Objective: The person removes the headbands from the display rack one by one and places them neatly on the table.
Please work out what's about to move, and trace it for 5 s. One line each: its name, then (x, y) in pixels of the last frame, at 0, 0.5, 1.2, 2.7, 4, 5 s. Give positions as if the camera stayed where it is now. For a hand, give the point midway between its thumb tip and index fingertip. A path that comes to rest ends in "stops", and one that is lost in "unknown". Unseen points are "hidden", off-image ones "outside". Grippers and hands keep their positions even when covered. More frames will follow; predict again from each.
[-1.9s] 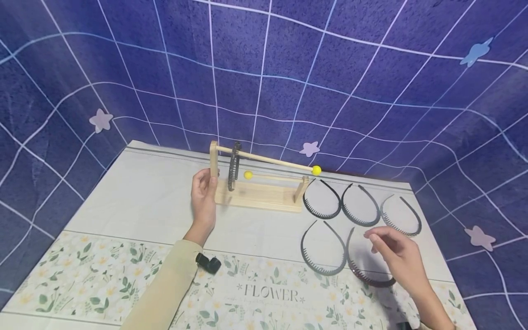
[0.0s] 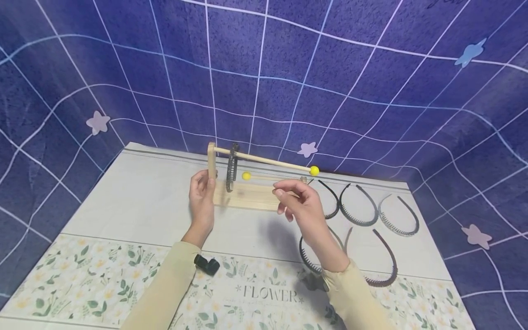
black toothed headband: (232, 168) (232, 168) (233, 166) (256, 151) (313, 153) (352, 175)
right hand: (270, 190) (244, 186) (225, 177) (249, 164) (306, 165) (343, 185)

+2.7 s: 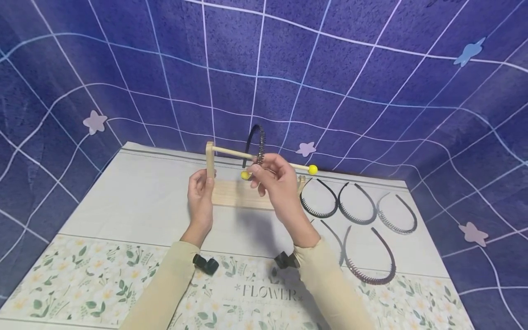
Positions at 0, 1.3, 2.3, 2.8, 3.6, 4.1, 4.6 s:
black toothed headband: (255, 150) (311, 153) (350, 175) (358, 191) (392, 210) (401, 232) (417, 254)
right hand: (247, 165) (305, 166) (342, 185) (355, 201) (396, 231) (405, 257) (426, 277)

